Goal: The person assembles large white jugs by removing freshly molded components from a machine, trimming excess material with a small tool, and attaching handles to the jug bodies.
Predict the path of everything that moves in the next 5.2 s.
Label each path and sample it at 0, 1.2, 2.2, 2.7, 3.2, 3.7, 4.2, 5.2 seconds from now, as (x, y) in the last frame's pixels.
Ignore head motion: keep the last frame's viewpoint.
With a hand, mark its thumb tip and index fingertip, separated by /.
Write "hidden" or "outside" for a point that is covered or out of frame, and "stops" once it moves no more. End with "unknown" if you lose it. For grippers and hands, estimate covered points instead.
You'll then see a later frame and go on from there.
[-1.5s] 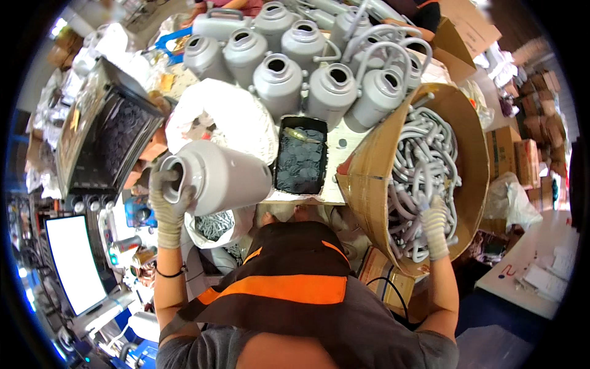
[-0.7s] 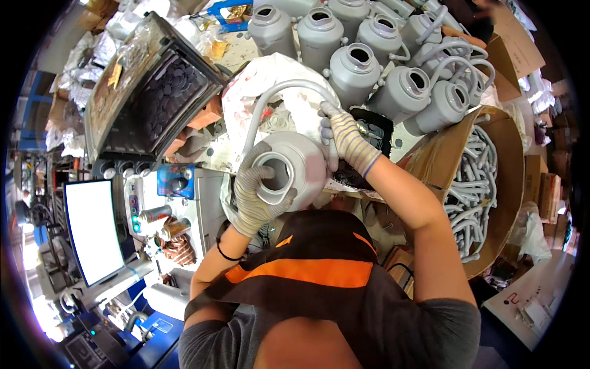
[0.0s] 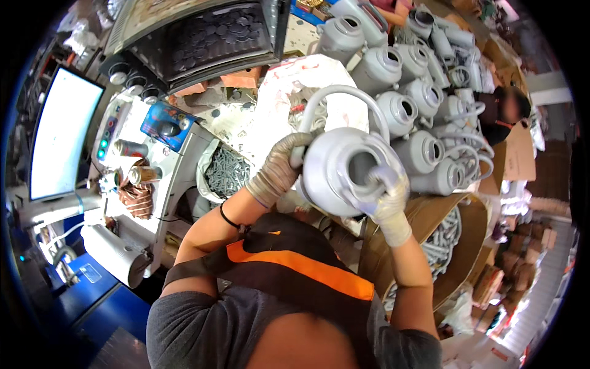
grey plastic jug: (348, 172) outside hidden hidden hidden hidden hidden hidden
curved grey handle: (341, 89) outside hidden hidden hidden hidden hidden hidden
blue sliding machine door with window: (115, 346) (115, 346) (115, 346) (115, 346) hidden hidden outside outside
left hand: (308, 140)/(319, 137) (265, 136)/(264, 133) (215, 236)/(210, 237) (120, 294)/(112, 291) unknown
right hand: (346, 183)/(373, 177) (443, 23)/(456, 25) (217, 248)/(189, 235) outside outside/(162, 358) (195, 313)/(199, 311) (164, 343)/(167, 339) outside

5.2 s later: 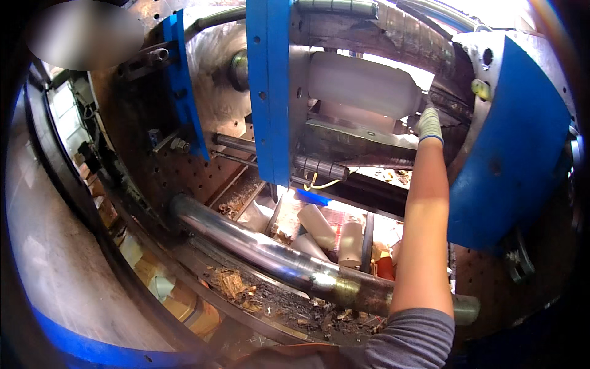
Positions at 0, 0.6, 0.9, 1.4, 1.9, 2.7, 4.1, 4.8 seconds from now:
grey plastic jug: (365, 86) (464, 349) hidden hidden hidden hidden hidden hidden
blue sliding machine door with window: (78, 277) outside outside hidden hidden hidden hidden hidden

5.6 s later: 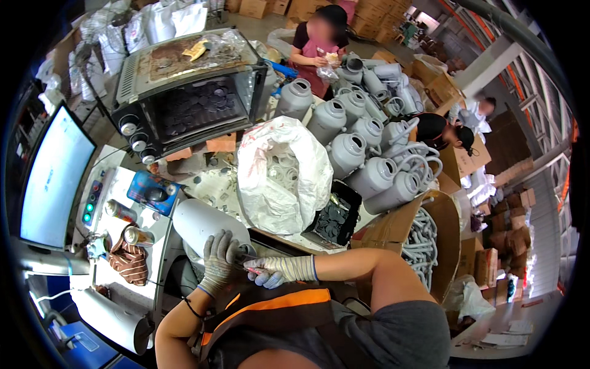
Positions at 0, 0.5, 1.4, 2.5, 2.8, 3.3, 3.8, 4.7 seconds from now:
grey plastic jug: (210, 231) (200, 226) (271, 207) (283, 196) (272, 202) (189, 237) (167, 253) (187, 261)
small trimming knife: (256, 270) (275, 164) (298, 176) (306, 178) (304, 179) hidden hidden hidden
dark grey round disc: hidden hidden hidden hidden hidden hidden (202, 106) (231, 268)
left hand: (238, 254)/(233, 238) (212, 244)/(201, 227) (271, 227)/(279, 200) (293, 213)/(291, 207) (287, 219)/(286, 213) (159, 231)/(152, 229) (136, 260)/(126, 259) (119, 228)/(131, 226)
right hand: (246, 261)/(252, 273) (284, 183)/(284, 184) (294, 175)/(293, 173) (297, 187)/(307, 180) (299, 194)/(304, 171) (204, 122)/(206, 122) (199, 114)/(201, 105) (230, 264)/(230, 260)

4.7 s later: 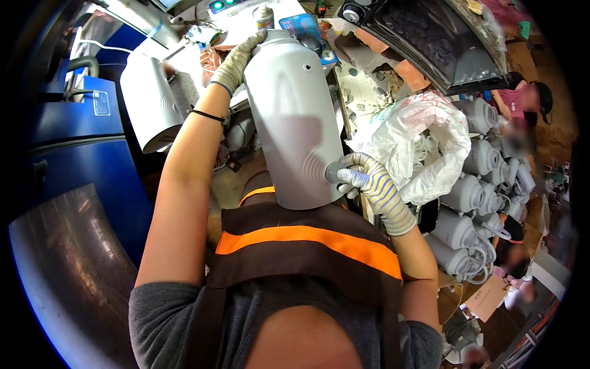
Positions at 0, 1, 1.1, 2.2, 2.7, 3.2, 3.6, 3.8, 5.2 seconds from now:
grey plastic jug: (293, 122) (294, 131) (294, 130) (280, 139) (283, 136) (273, 132) (271, 125) (265, 125) (242, 168)
dark grey round disc: (336, 173) (336, 186) (335, 186) (322, 202) (325, 196) (321, 193) (321, 181) (319, 181) hidden
left hand: (264, 32)/(273, 42) (271, 31)/(284, 40) (271, 31)/(284, 40) (241, 33)/(261, 36) (240, 26)/(264, 27) (220, 26)/(255, 25) (212, 33)/(237, 33) (203, 33)/(232, 30) (143, 115)/(148, 113)
right hand: (342, 170)/(340, 165) (341, 185)/(343, 181) (341, 187)/(344, 182) (330, 194)/(329, 163) (330, 192)/(344, 164) (331, 187)/(317, 178) (323, 190)/(326, 163) (322, 186)/(324, 160) (344, 167)/(348, 151)

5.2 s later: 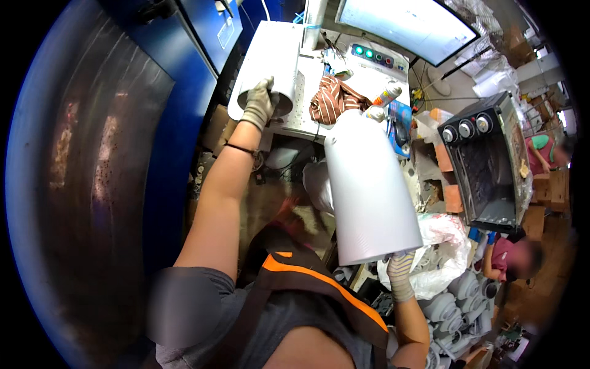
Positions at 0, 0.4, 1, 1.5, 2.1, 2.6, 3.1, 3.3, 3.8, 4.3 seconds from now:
grey plastic jug: (271, 69) (220, 120) (212, 182) (221, 177) (324, 205) (416, 303) (433, 349) (437, 346) (454, 338) (460, 310)
grey plastic jug: (369, 189) (331, 67) (276, 78) (276, 74) stops
curved grey handle: hidden hidden hidden hidden hidden hidden hidden outside (467, 304) (459, 274)
left hand: (269, 76)/(272, 78) (246, 191)/(244, 168) (213, 202)/(216, 203) (223, 195)/(231, 194) (309, 242)/(314, 248) (454, 223)/(452, 219) (420, 308)/(432, 304) (421, 305)/(436, 301) (422, 307)/(438, 296) (420, 296)/(436, 288)
right hand: (394, 236)/(396, 228) (351, 107)/(358, 96) (298, 129)/(305, 110) (297, 124)/(306, 105) (317, 242)/(321, 236) (364, 331)/(376, 326) (364, 359)/(366, 359) outside (441, 325)/(437, 321) (445, 296)/(440, 294)

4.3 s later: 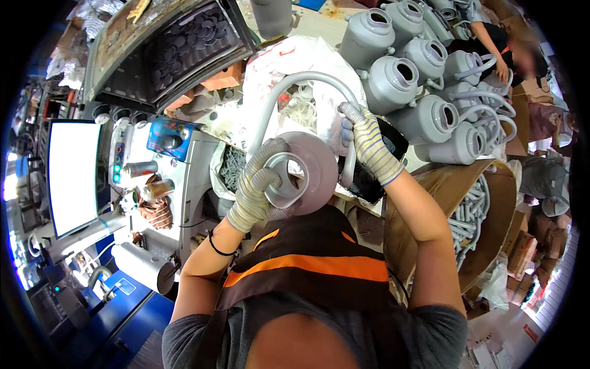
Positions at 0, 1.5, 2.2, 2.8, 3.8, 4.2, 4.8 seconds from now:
grey plastic jug: (300, 173) (330, 189) outside hidden hidden hidden hidden
curved grey handle: (307, 76) (308, 79) outside hidden hidden hidden hidden
blue sliding machine door with window: (138, 352) (138, 352) (138, 352) (138, 352) outside outside outside
left hand: (298, 195)/(279, 179) (300, 142)/(312, 141) (239, 151)/(241, 152) (179, 350)/(178, 350) outside outside outside
right hand: (344, 103)/(341, 108) (343, 217)/(378, 204) outside (323, 3)/outside (195, 332)/(199, 329) outside outside

